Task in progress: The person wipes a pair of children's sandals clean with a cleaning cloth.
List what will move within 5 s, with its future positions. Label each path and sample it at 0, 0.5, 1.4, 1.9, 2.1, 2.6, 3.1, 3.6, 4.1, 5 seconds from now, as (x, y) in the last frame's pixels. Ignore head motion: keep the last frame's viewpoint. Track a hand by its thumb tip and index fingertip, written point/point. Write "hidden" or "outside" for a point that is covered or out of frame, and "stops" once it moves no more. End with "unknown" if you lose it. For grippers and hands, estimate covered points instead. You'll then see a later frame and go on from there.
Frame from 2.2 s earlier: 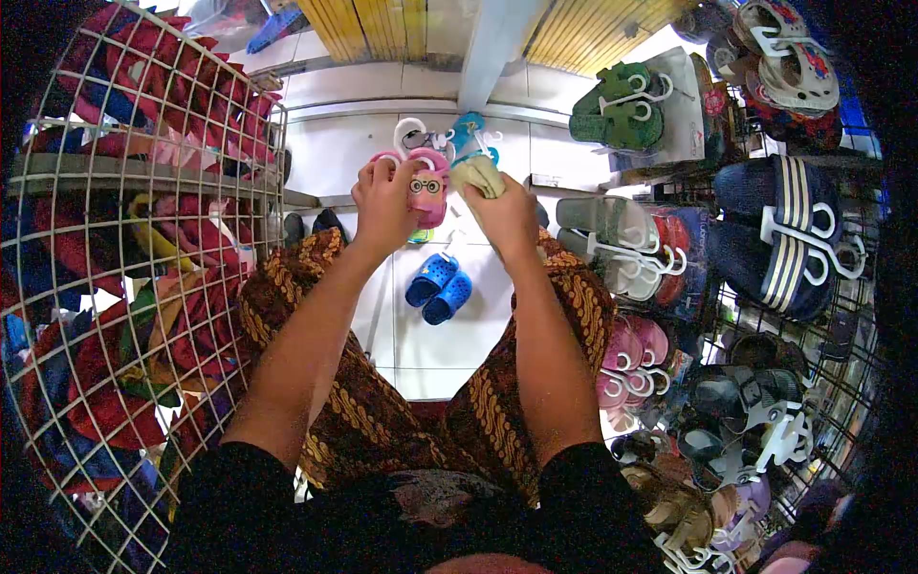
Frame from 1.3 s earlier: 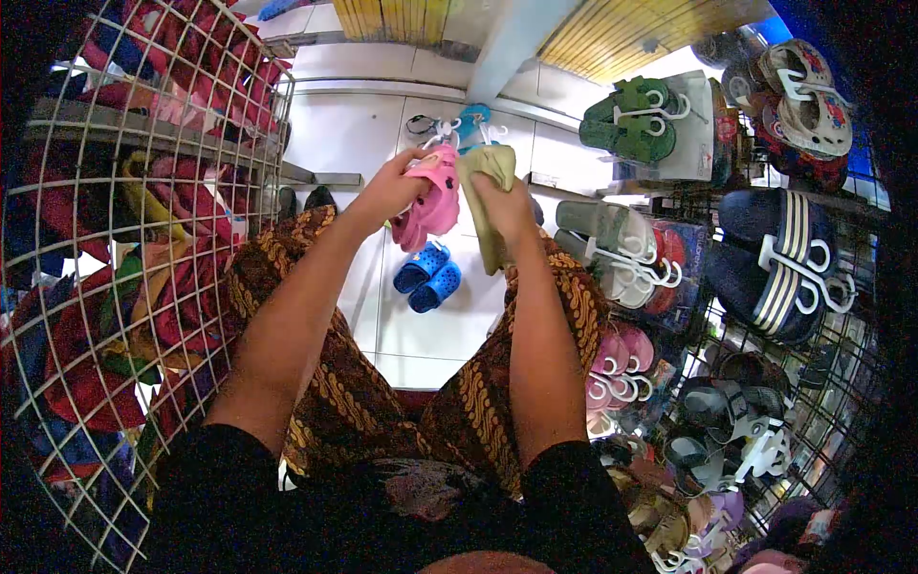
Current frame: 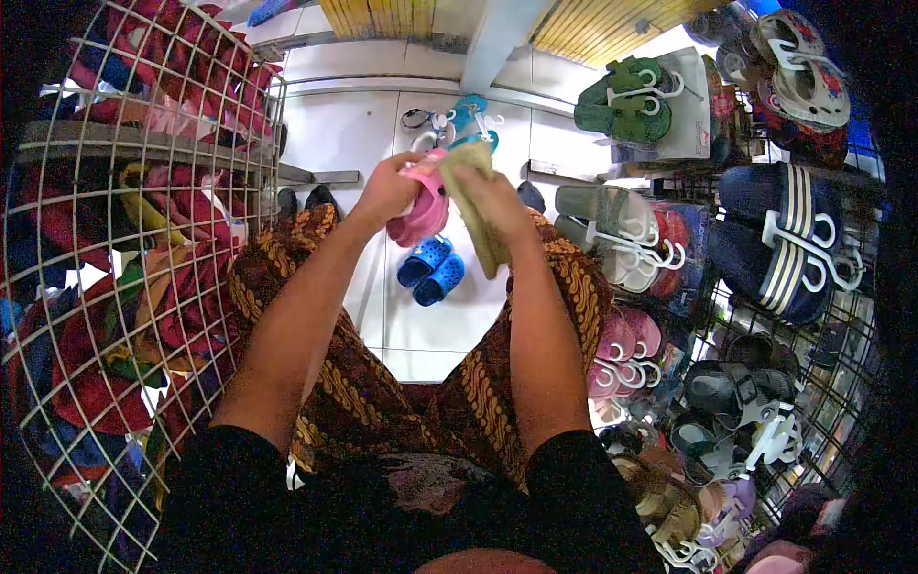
pair of pink children's sandals on a white hanger: (420, 201) (423, 205) (415, 196) (413, 182) (413, 178) (402, 174) (399, 174) (401, 174) (390, 161) (391, 191)
yellow-green cleaning cloth: (472, 201) (477, 203) (474, 207) (467, 228) (472, 201) (473, 207) (472, 203) (471, 200) (457, 216) (513, 260)
left hand: (428, 170)/(428, 161) (425, 185)/(427, 166) (419, 180)/(422, 156) (412, 157)/(413, 145) (416, 153)/(422, 141) (403, 154)/(418, 140) (375, 135)/(410, 137) (375, 139)/(409, 142) (369, 131)/(404, 132) (361, 154)/(406, 158)
right hand: (454, 175)/(457, 187) (457, 174)/(462, 189) (457, 181)/(462, 196) (441, 211)/(453, 223) (457, 170)/(454, 185) (447, 183)/(451, 195) (449, 177)/(453, 196) (458, 166)/(457, 189) (442, 180)/(439, 189) (536, 220)/(526, 199)

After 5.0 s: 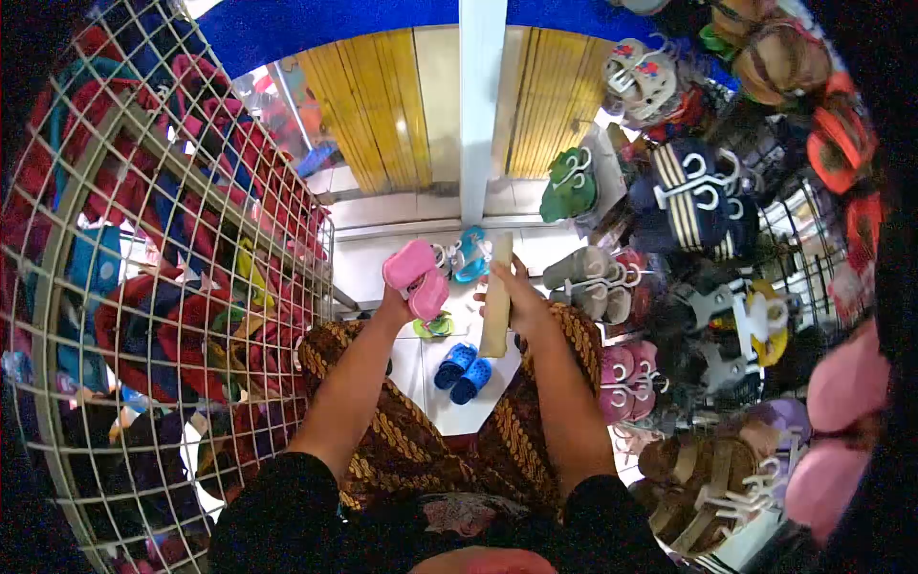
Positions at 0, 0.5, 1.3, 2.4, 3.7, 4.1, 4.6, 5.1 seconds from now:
pair of pink children's sandals on a white hanger: (417, 278) (467, 332) (508, 414) (495, 434) (507, 437) stops
yellow-green cleaning cloth: (498, 294) (536, 439) (555, 447) (532, 437) (561, 413) (565, 422) (581, 409) (557, 430)
left hand: (396, 255)/(425, 256) (471, 314)/(481, 306) (505, 403)/(525, 386) (497, 447)/(523, 410) (509, 449)/(520, 394) (511, 451)/(522, 399) (513, 443)/(521, 394) (513, 440)/(526, 392)
right hand: (499, 258)/(498, 258) (524, 464)/(556, 420) (535, 465)/(564, 437) (531, 464)/(536, 442) (557, 434)/(566, 418) (559, 437)/(570, 418) (575, 424)/(583, 404) (549, 459)/(560, 433)

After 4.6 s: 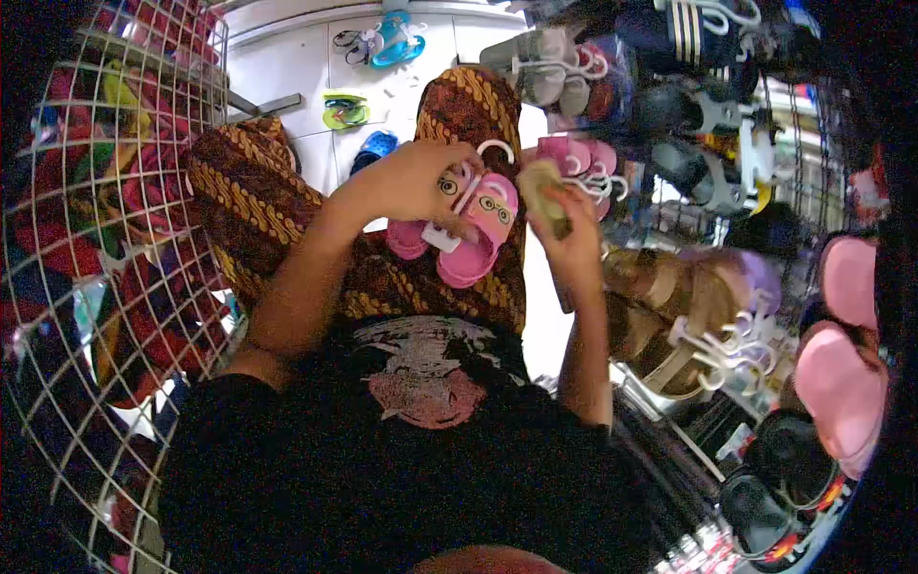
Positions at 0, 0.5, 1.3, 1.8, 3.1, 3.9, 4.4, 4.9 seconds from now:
pair of pink children's sandals on a white hanger: (459, 222) (455, 219) (468, 226) (474, 236) (385, 47) (334, 1) (348, 3) outside
yellow-green cleaning cloth: (542, 197) (518, 219) (544, 252) (554, 229) (492, 109) outside outside outside
left hand: (464, 233)/(470, 169) (462, 230)/(476, 167) (454, 243)/(496, 208) (451, 250)/(499, 206) (380, 39)/(352, 12) outside/(305, 8) outside/(326, 4) outside
right hand: (535, 215)/(545, 192) (509, 256)/(521, 224) (526, 285)/(543, 253) (539, 260)/(557, 232) (478, 119)/(517, 83) outside outside outside

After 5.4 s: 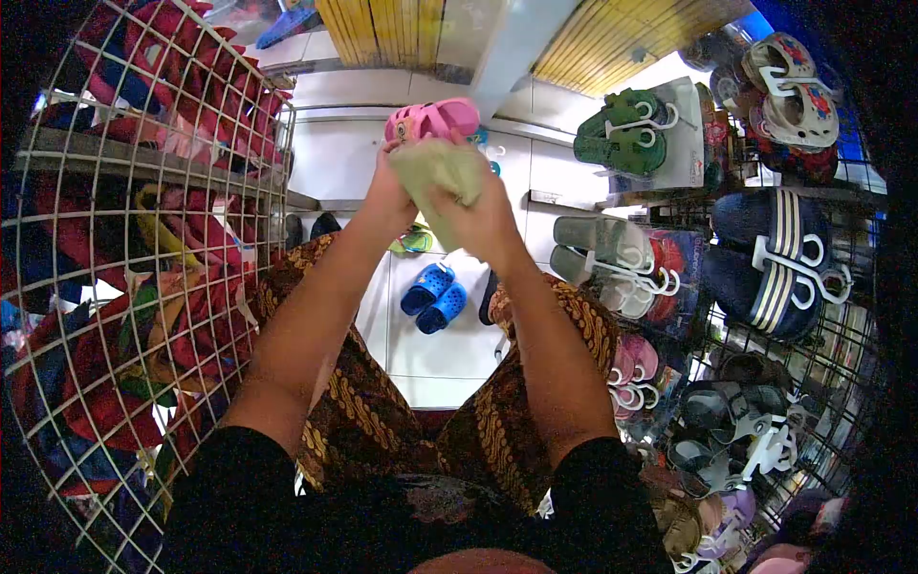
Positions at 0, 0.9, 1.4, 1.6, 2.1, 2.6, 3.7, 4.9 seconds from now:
pair of pink children's sandals on a white hanger: (432, 126) (402, 120) (417, 119) (415, 120) (408, 131) (396, 132) (434, 138) (439, 149)
yellow-green cleaning cloth: (438, 181) (417, 212) (439, 202) (439, 201) (460, 174) (457, 175) (508, 171) (545, 142)
left hand: (420, 151)/(408, 139) (377, 115)/(403, 120) (415, 121)/(425, 119) (432, 134)/(433, 130) (445, 148)/(371, 136) (439, 140)/(354, 143) (472, 159)/(399, 122) (464, 166)/(406, 123)
right hand: (435, 185)/(443, 156) (422, 233)/(412, 193) (434, 212)/(432, 171) (440, 201)/(440, 167) (448, 185)/(475, 184) (444, 184)/(467, 175) (501, 163)/(515, 166) (536, 147)/(553, 139)

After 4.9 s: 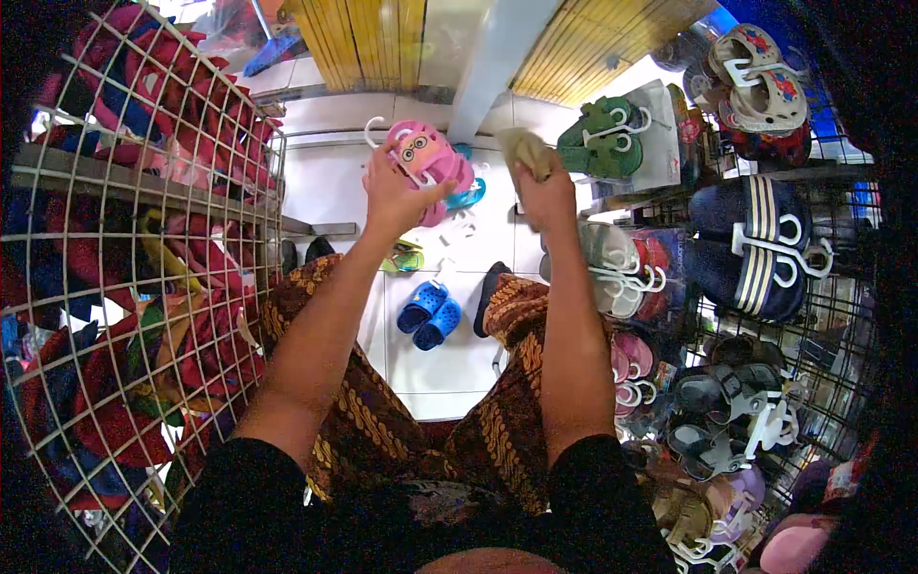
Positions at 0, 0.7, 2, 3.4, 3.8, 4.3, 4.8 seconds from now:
pair of pink children's sandals on a white hanger: (426, 169) (466, 210) (458, 208) (423, 174) (431, 186) stops
yellow-green cleaning cloth: (525, 155) (513, 167) (508, 180) (479, 198) (496, 185) stops
left hand: (450, 184)/(394, 145) (470, 236)/(458, 171) (463, 227)/(460, 173) (372, 153)/(422, 142) (398, 166)/(439, 151) (406, 159)/(442, 160) (394, 155)/(439, 172)
right hand: (516, 161)/(532, 152) (495, 181)/(516, 166) (494, 164)/(503, 167) (462, 176)/(475, 172) (478, 170)/(497, 157) (471, 177)/(489, 160) (472, 183)/(486, 165)

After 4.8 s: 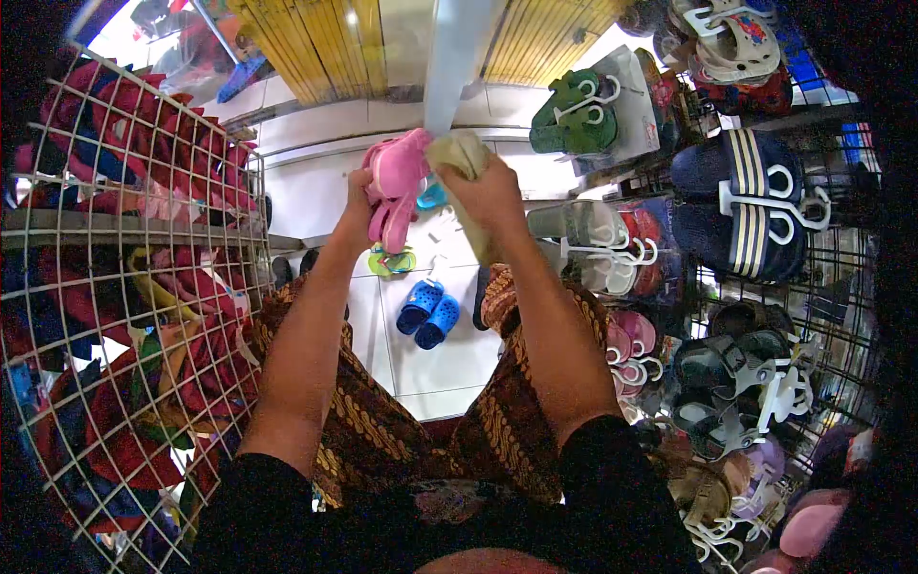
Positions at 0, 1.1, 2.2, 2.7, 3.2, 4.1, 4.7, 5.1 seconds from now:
pair of pink children's sandals on a white hanger: (397, 185) (368, 172) (339, 169) (346, 165) (380, 174) (441, 187) (489, 470) (507, 444)
yellow-green cleaning cloth: (458, 174) (425, 177) (444, 200) (470, 193) (469, 190) (523, 235) (587, 449) (561, 430)
left hand: (357, 162)/(407, 171) (304, 172)/(369, 140) (298, 170)/(338, 143) (314, 167)/(362, 150) (318, 153)/(406, 145) (351, 184)/(378, 189) (485, 495)/(514, 433) (502, 429)/(519, 422)
right hand: (436, 177)/(450, 157) (419, 201)/(425, 173) (421, 191)/(422, 175) (469, 151)/(460, 152) (468, 150)/(455, 146) (526, 179)/(514, 186) (623, 427)/(590, 391) (576, 409)/(575, 387)

